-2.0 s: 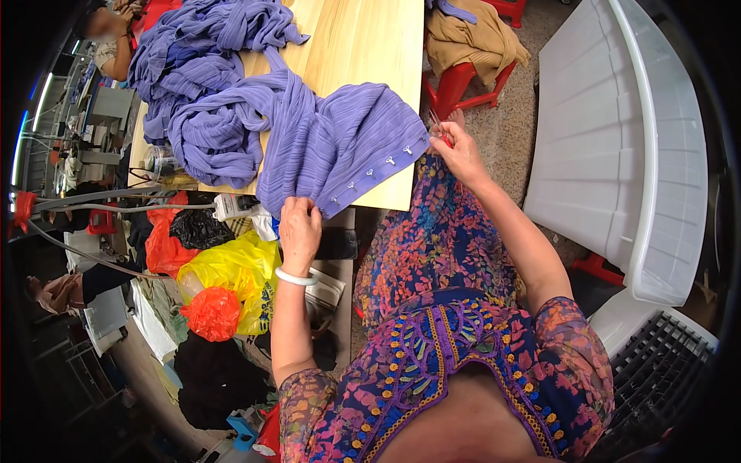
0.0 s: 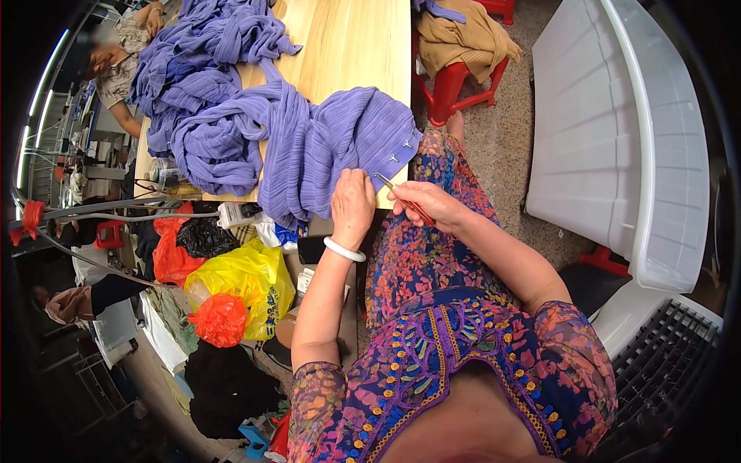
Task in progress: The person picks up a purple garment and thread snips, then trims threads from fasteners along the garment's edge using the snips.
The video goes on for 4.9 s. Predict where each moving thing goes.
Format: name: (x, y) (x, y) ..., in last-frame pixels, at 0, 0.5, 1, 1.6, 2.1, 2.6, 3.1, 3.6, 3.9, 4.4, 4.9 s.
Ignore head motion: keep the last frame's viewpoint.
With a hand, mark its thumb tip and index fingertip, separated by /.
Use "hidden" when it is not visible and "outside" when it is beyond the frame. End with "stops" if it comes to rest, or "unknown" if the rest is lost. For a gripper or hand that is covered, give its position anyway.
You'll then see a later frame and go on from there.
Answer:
red-handled thread snips: (403, 198) (399, 199) (397, 197) (399, 195) (390, 193) (387, 194) (430, 185) (436, 181) (437, 181) (428, 187) (411, 183)
left hand: (367, 178)/(364, 180) (362, 176)/(361, 179) (365, 179)/(362, 182) (355, 178)/(358, 182) (354, 178)/(358, 180) (355, 180)/(359, 181) (368, 156)/(369, 149) (384, 178)/(377, 172) (382, 176)/(376, 171) (374, 174)/(373, 174) (369, 173)/(367, 174)
right hand: (396, 189)/(389, 199) (393, 187)/(385, 201) (389, 183)/(380, 197) (389, 184)/(385, 196) (385, 200)/(392, 189) (381, 200)/(391, 191) (423, 190)/(430, 182) (430, 188)/(438, 176) (428, 188)/(437, 177) (422, 194)/(430, 182) (406, 191)/(414, 179)

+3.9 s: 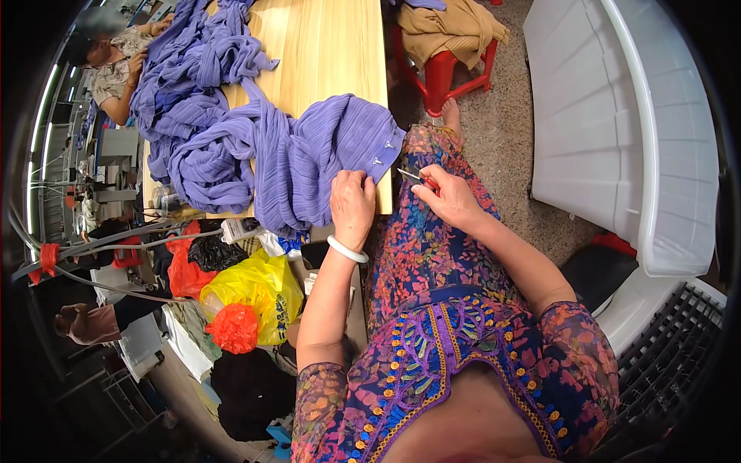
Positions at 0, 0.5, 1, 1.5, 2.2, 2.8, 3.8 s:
red-handled thread snips: (425, 181) (417, 187) (398, 186) (400, 192) (400, 185) (414, 117) (410, 155)
left hand: (369, 180)/(364, 176) (362, 180)/(361, 180) (357, 179)/(356, 180) (362, 180)/(363, 183) (355, 181)/(358, 182) (330, 193)/(319, 186) (375, 185)/(372, 176)
right hand: (416, 189)/(425, 176) (410, 195)/(418, 181) (393, 194)/(400, 181) (389, 179)/(386, 194) (390, 173)/(387, 185) (399, 120)/(403, 119) (396, 164)/(403, 164)

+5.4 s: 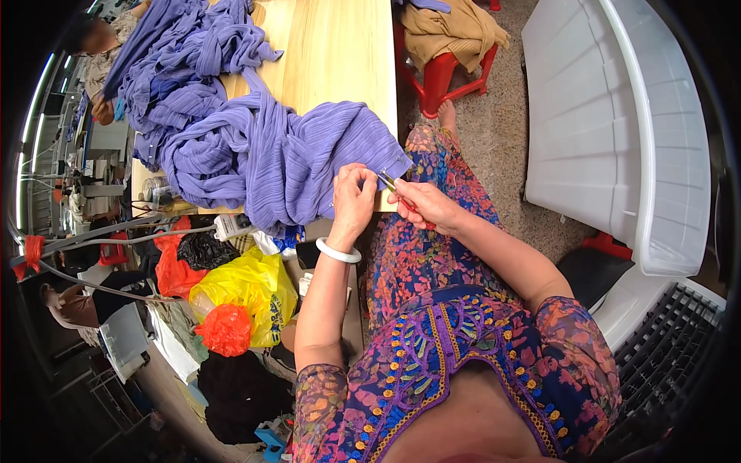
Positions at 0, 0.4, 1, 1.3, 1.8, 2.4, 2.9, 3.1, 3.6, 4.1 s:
red-handled thread snips: (401, 194) (400, 195) (400, 193) (400, 184) (389, 184) (400, 174) (418, 145) (424, 147) (423, 151) (420, 158)
left hand: (372, 176)/(369, 180) (373, 176)/(369, 179) (372, 178)/(369, 179) (358, 171)/(361, 171) (358, 170)/(361, 169) (356, 170)/(360, 170) (355, 148)/(355, 144) (360, 168)/(356, 167) (381, 178)/(377, 171) (401, 169)/(395, 161)
right hand: (399, 181)/(390, 202) (399, 180)/(391, 202) (397, 176)/(390, 196) (391, 189)/(397, 185) (382, 191)/(393, 181) (395, 180)/(405, 171) (408, 159)/(408, 147) (411, 160)/(409, 148) (413, 168)/(410, 155) (407, 170)/(403, 151)

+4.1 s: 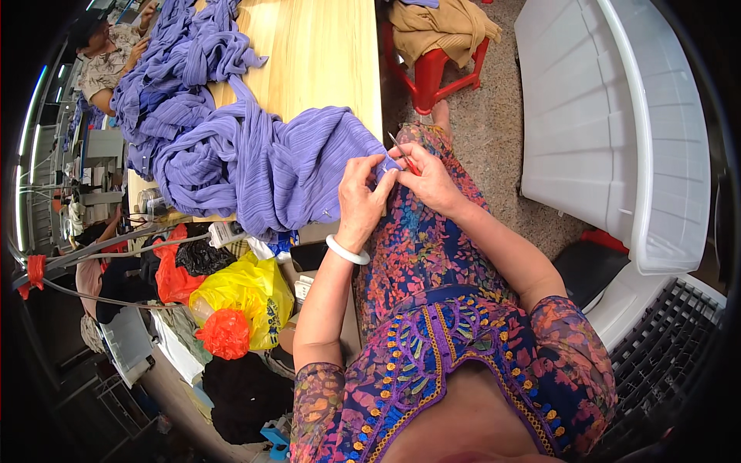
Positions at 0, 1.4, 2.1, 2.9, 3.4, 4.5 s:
purple ribbed garment with metal fasteners: (280, 160) (282, 160) (278, 168) (278, 168) (277, 171) (268, 171)
red-handled thread snips: (408, 160) (427, 147) (415, 124) (408, 125) (412, 128) (384, 157)
left hand: (389, 172)/(382, 164) (333, 190)/(329, 187) (345, 227)/(340, 225) (354, 234)/(350, 232) (363, 222)/(358, 220) (342, 205)/(349, 184)
right hand: (395, 173)/(390, 153) (415, 154)/(417, 139) (400, 136)/(403, 122) (397, 133)/(398, 134) (403, 142)/(404, 142) (369, 177)/(365, 158)

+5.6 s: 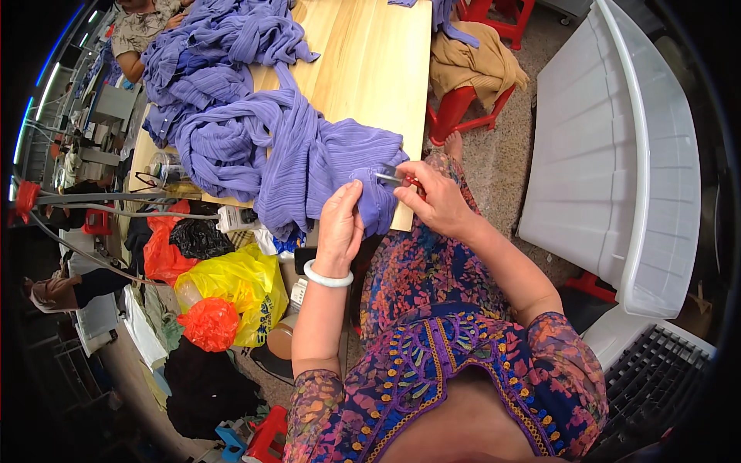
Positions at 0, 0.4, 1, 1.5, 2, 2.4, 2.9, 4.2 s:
red-handled thread snips: (405, 181) (394, 184) (395, 187) (397, 188) (402, 175) (410, 152) (419, 140) (408, 196)
left hand: (357, 183)/(366, 180) (356, 181)/(367, 183) (357, 184)/(368, 185) (359, 183)/(370, 185) (368, 180)/(377, 184) (373, 189)/(386, 192) (382, 194)/(393, 197) (367, 183)/(372, 183)
right hand: (398, 192)/(404, 168) (393, 196)/(393, 174) (396, 199)/(394, 181) (396, 199)/(396, 182) (389, 189)/(386, 161) (399, 170)/(395, 145) (404, 156)/(403, 135) (405, 210)/(407, 187)

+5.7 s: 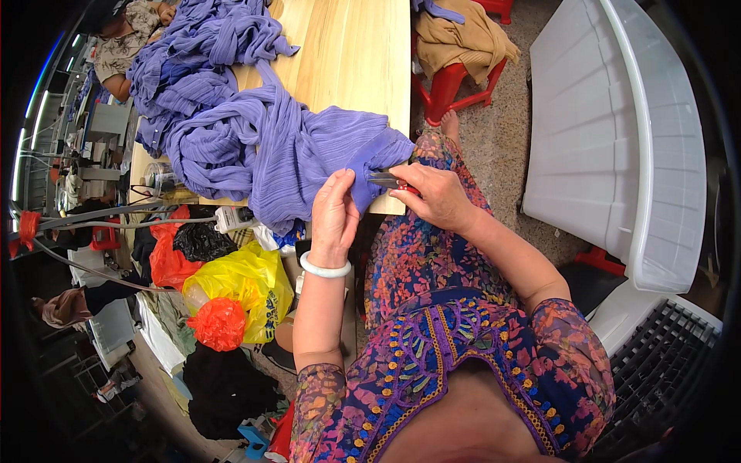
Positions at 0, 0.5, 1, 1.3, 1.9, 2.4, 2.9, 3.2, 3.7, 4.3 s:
red-handled thread snips: (397, 182) (398, 183) (399, 184) (401, 181) (389, 176) (422, 165) (388, 160) (400, 148) (401, 182) (399, 178)
left hand: (348, 172)/(353, 169) (351, 172)/(356, 170) (354, 173)/(359, 170) (354, 173)/(360, 171) (363, 173)/(368, 169) (354, 166)/(358, 164) (368, 180)/(372, 176) (366, 179)/(378, 179) (353, 167)/(367, 169) (353, 169)/(368, 169)

